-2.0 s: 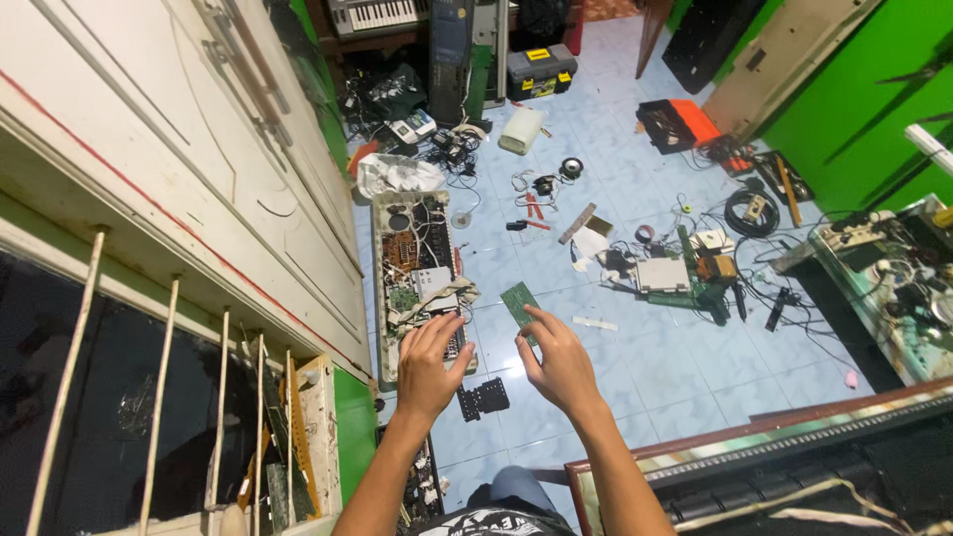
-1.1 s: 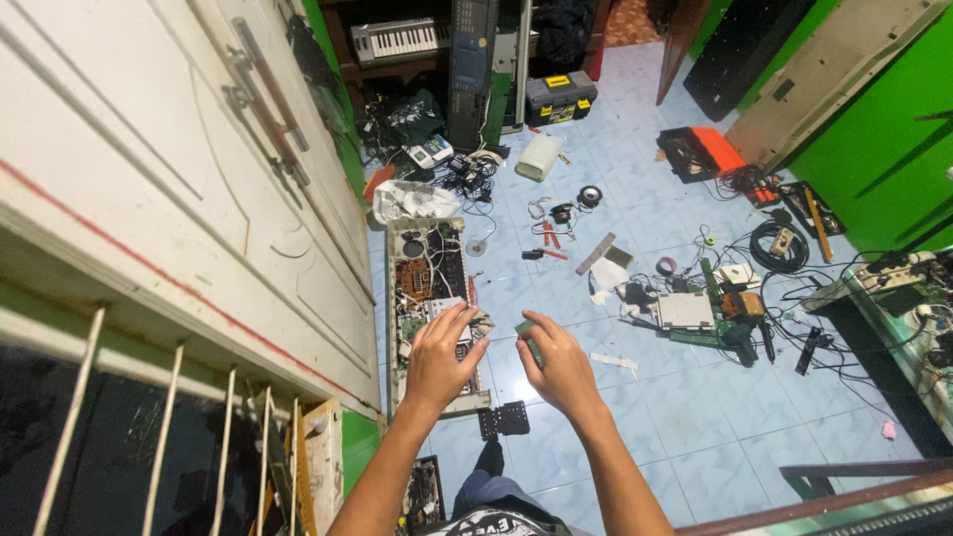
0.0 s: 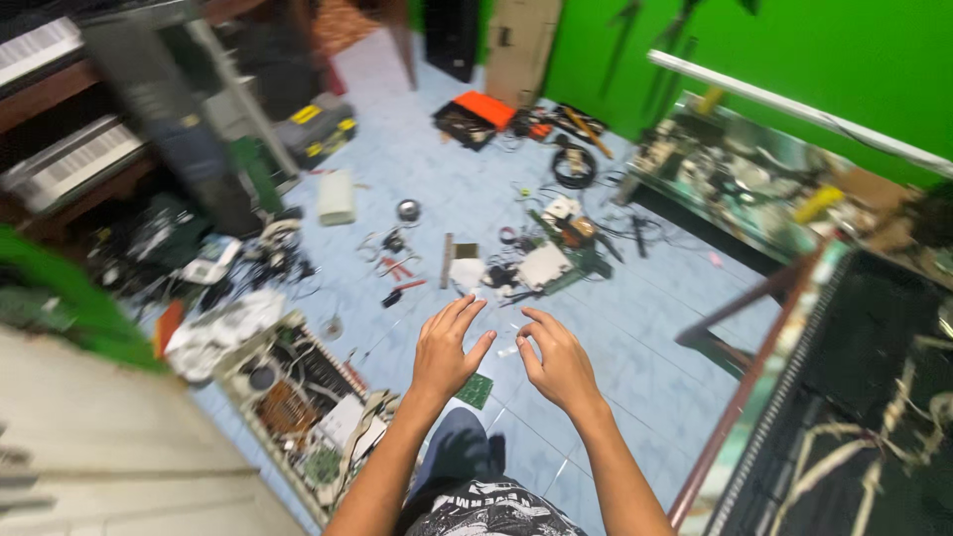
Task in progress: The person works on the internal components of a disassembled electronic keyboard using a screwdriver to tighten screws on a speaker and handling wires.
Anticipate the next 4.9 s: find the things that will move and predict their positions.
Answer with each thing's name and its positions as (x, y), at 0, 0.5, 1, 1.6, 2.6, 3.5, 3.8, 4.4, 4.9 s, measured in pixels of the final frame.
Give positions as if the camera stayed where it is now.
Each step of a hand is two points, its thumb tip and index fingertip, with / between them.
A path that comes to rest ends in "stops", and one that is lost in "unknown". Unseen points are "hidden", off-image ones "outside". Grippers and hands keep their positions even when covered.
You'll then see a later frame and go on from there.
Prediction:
left hand: (492, 335)/(482, 302) (592, 250)/(595, 220) (659, 180)/(664, 153) (768, 170)/(776, 146) outside outside outside unknown
right hand: (522, 342)/(523, 341) (621, 263)/(622, 264) (687, 189)/(688, 191) (790, 175)/(788, 178) outside outside outside outside outside

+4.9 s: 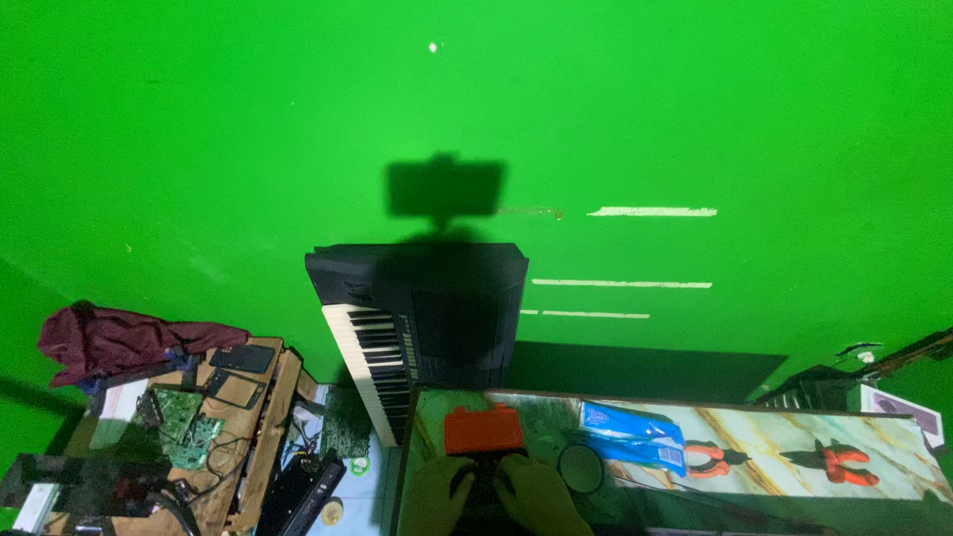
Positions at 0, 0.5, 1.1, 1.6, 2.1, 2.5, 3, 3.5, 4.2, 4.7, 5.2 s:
right hand: (496, 484)/(503, 479) (500, 488)/(505, 477) outside/(548, 530) outside outside outside outside outside outside outside outside

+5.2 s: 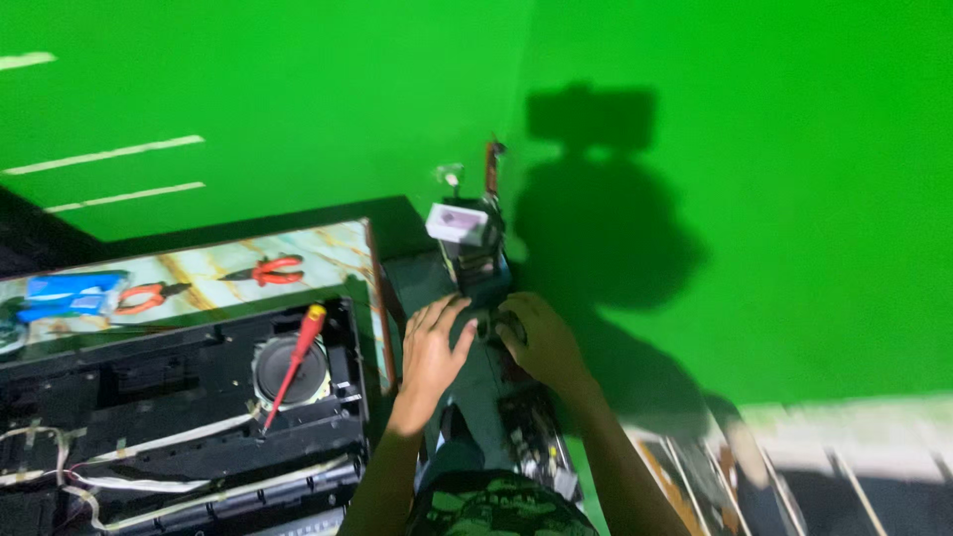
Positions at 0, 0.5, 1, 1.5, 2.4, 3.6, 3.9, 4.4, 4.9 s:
red and yellow screwdriver: (298, 357) (298, 357) (298, 357) (298, 357) (299, 349) (294, 332) (283, 342) (248, 349) (223, 339)
left hand: (471, 323)/(464, 300) (337, 302)/(322, 287) (209, 352)/(188, 349) (205, 368)/(184, 369) (272, 363)/(245, 358) (275, 360)/(254, 361) (290, 348)/(272, 352) (265, 359)/(243, 365) (229, 376)/(216, 377)
right hand: (501, 330)/(505, 308) (351, 291)/(347, 274) (215, 325)/(204, 315) (211, 334)/(200, 329) (272, 352)/(259, 349) (272, 339)/(242, 343) (261, 342)/(231, 345) (215, 359)/(194, 352) (176, 355)/(165, 349)

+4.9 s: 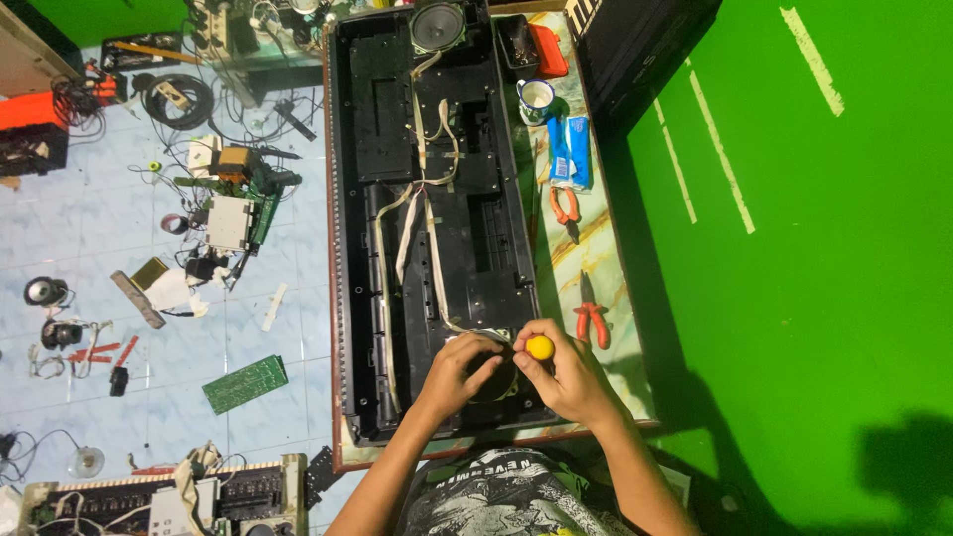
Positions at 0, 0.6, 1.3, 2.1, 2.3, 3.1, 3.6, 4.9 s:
red and yellow screwdriver: (535, 348) (537, 341) (529, 331) (521, 326) (521, 324) (522, 328) (515, 318) (518, 335)
right hand: (517, 354)/(523, 338) (547, 349)/(525, 349) (539, 346)/(519, 354) (534, 345)/(514, 356) (534, 344)/(513, 354) (531, 348)/(515, 357) (502, 341)/(502, 345) (502, 342)/(521, 337)

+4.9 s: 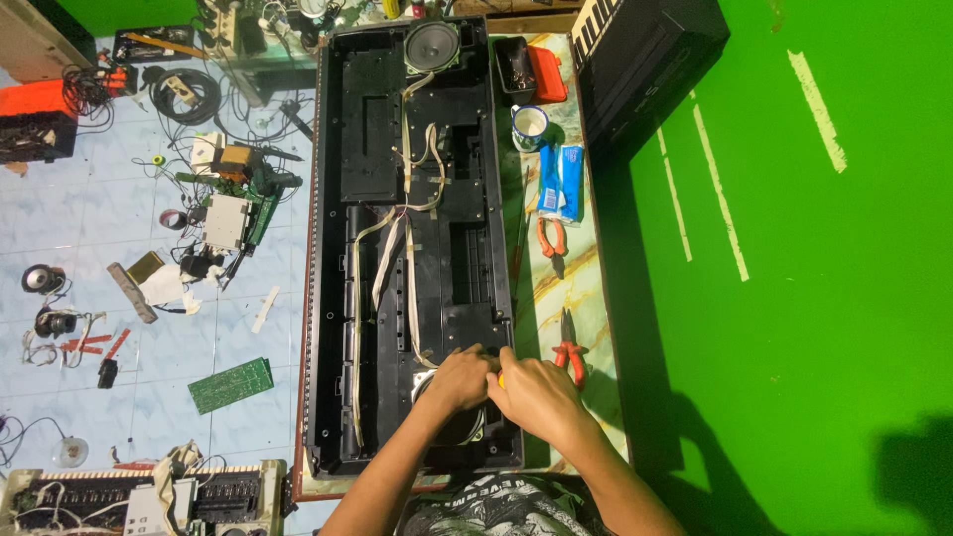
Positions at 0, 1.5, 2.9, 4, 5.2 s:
red and yellow screwdriver: (500, 381) (504, 360) hidden hidden hidden
right hand: (491, 378)/(512, 373) (487, 357)/(517, 353) (503, 370)/(510, 350) (499, 363)/(514, 331) (501, 370)/(505, 346)

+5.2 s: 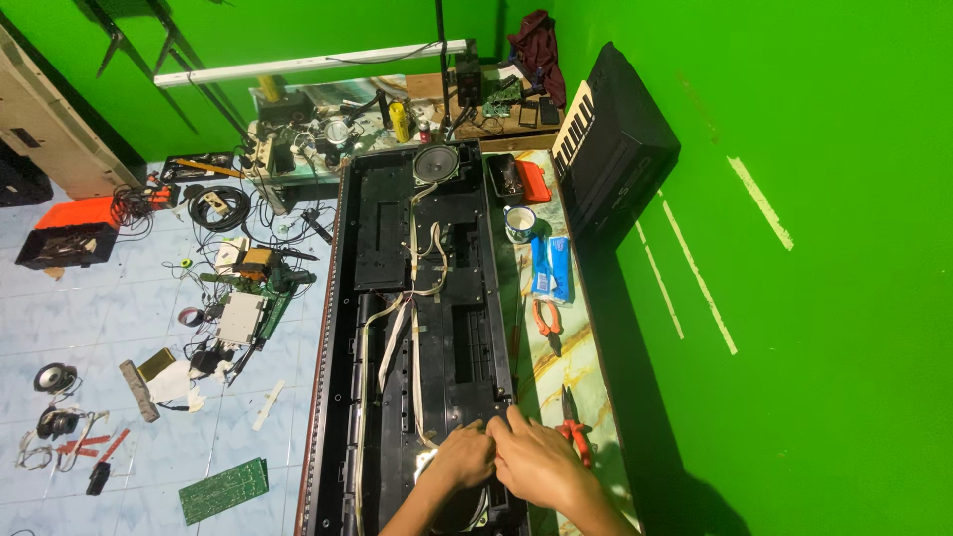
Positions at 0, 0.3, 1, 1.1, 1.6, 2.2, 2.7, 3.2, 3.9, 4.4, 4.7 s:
left hand: (496, 459)/(486, 453) (494, 461)/(499, 446) (500, 456)/(501, 447) (497, 453)/(488, 449) (493, 457)/(492, 451) (493, 453)/(485, 449) (495, 446)/(486, 443) (491, 454)/(494, 443) (495, 448)/(487, 444) (498, 448)/(504, 440) (498, 449)/(500, 439)
right hand: (498, 461)/(501, 436) (492, 446)/(518, 438) (498, 442)/(518, 412) (499, 428)/(513, 415) (497, 453)/(505, 428) (500, 453)/(501, 426) (498, 437)/(508, 424) (492, 452)/(499, 413) (504, 454)/(499, 434) (504, 462)/(495, 438) (501, 464)/(496, 438)

